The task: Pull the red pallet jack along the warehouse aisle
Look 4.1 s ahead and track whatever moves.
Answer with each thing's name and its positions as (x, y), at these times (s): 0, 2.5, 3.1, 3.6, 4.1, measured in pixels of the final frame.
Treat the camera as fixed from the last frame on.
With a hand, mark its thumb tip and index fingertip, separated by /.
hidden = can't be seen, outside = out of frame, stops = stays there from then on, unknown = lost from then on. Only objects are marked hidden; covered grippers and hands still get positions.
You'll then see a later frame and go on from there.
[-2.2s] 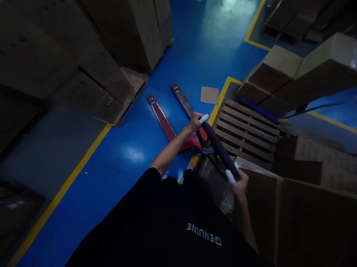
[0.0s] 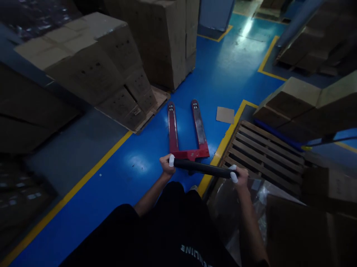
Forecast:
red pallet jack: (190, 154) (212, 135) (214, 126) (215, 119) (215, 124)
left hand: (173, 154)/(172, 164) (225, 171)/(211, 167) (228, 137)/(215, 137) (279, 154)/(264, 156) (282, 171)/(269, 169)
right hand: (229, 171)/(228, 173) (279, 161)/(270, 164) (276, 128)/(266, 135) (253, 91)/(248, 100) (289, 104)/(277, 113)

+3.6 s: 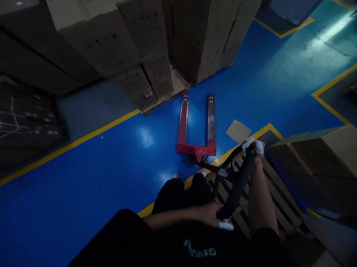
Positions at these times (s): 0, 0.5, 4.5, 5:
red pallet jack: (197, 150) (201, 151) (297, 126) (307, 128)
left hand: (234, 240)/(225, 223) (228, 257)/(223, 238) unknown
right hand: (257, 141)/(248, 146) (296, 181)/(277, 179) outside outside

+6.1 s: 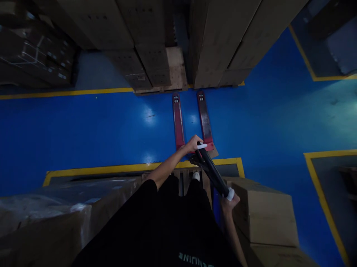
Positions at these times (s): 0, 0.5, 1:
red pallet jack: (195, 148) (210, 142) (216, 145)
left hand: (208, 146)/(196, 145) (220, 153)/(209, 154) (228, 180)/(214, 179)
right hand: (230, 189)/(227, 199) (259, 179)/(254, 188) (272, 163)/(265, 169)

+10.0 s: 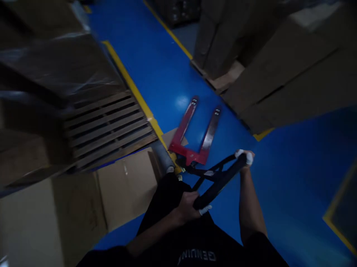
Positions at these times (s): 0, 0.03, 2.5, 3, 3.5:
red pallet jack: (189, 154) (189, 154) (201, 205) stops
left hand: (209, 207)/(195, 205) (210, 208)/(196, 206) outside outside unknown

